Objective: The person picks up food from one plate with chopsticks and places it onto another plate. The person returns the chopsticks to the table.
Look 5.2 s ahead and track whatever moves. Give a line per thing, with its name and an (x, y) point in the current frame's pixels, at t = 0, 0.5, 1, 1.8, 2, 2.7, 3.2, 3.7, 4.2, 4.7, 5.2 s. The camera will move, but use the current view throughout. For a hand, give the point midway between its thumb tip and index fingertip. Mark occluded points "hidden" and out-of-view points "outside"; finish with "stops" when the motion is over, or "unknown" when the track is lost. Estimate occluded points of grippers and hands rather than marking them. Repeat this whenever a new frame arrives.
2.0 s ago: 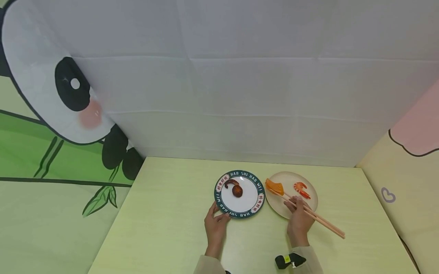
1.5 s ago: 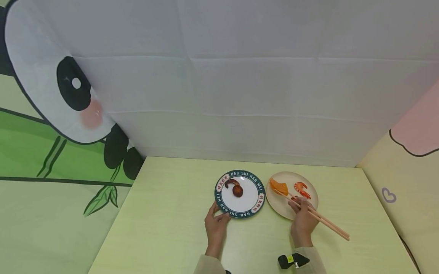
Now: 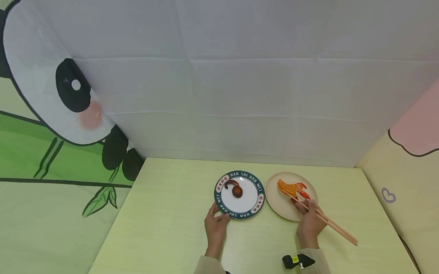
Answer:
pair of wooden chopsticks: (318, 215) (319, 215) (320, 216) (321, 217) (321, 217) (320, 216) (317, 215) (314, 213) (312, 212) stops
right hand: (303, 196) (303, 196) (304, 197) (304, 198) (305, 198) (304, 198) (301, 198) (299, 197) (297, 196) (293, 195) (293, 194)

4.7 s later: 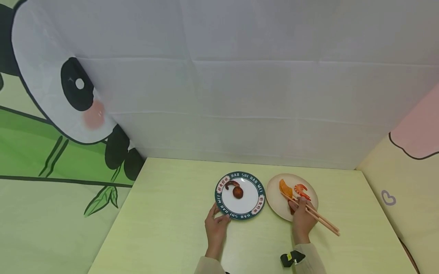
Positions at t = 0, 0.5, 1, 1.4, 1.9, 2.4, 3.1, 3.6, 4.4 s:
pair of wooden chopsticks: (310, 212) (310, 211) (314, 214) (318, 217) (317, 217) (313, 216) (305, 215) (300, 215) (297, 215)
right hand: (293, 196) (293, 196) (297, 197) (298, 198) (297, 196) (292, 194) (285, 197) (281, 197) (275, 197)

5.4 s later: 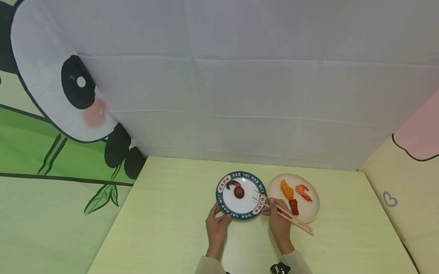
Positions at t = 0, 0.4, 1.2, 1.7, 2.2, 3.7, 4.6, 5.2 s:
pair of wooden chopsticks: (284, 213) (279, 212) (272, 210) (268, 209) (265, 208) (260, 208) (254, 208) (254, 206)
right hand: (262, 198) (257, 198) (250, 198) (247, 199) (245, 198) (240, 199) (235, 200) (235, 198)

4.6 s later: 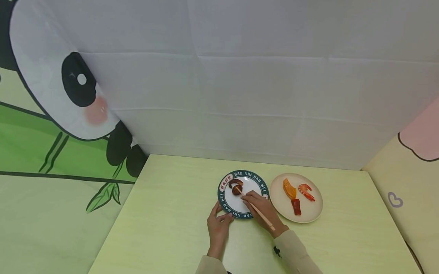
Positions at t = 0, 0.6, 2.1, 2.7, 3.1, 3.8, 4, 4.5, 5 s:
pair of wooden chopsticks: (255, 208) (256, 206) (259, 202) (268, 202) (272, 202) (283, 205) (286, 206) (293, 209) (300, 211)
round brown mushroom: (237, 190) (237, 189) (237, 190) (239, 191) (242, 192) (248, 190) (251, 190) (256, 191) (261, 191)
right hand: (236, 200) (236, 198) (239, 194) (247, 191) (254, 191) (263, 192) (266, 192) (273, 194) (278, 195)

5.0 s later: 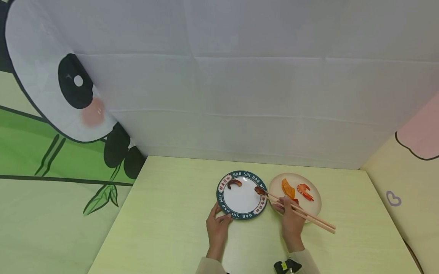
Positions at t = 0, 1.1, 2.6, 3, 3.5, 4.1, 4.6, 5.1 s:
pair of wooden chopsticks: (298, 211) (310, 215) (322, 222) (324, 224) (327, 226) (331, 228) (335, 231) (339, 233)
round brown mushroom: (260, 191) (270, 192) (282, 196) (283, 197) (286, 198) (289, 199) (293, 201) (296, 202)
right hand: (276, 195) (288, 197) (300, 202) (302, 204) (304, 206) (308, 207) (312, 208) (316, 210)

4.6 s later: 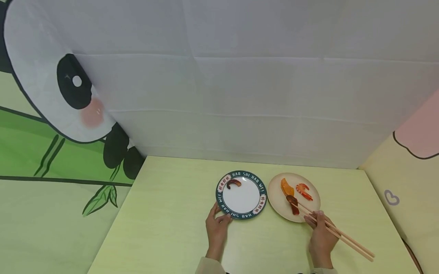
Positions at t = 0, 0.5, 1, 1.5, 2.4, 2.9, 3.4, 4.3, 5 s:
pair of wooden chopsticks: (333, 230) (337, 232) (341, 233) (344, 235) (347, 237) (347, 237) (347, 236) (349, 236) (352, 238)
round brown mushroom: (292, 200) (295, 201) (298, 201) (302, 202) (306, 205) (307, 206) (308, 205) (306, 210) (306, 210)
right hand: (311, 208) (315, 210) (318, 211) (321, 212) (325, 214) stops

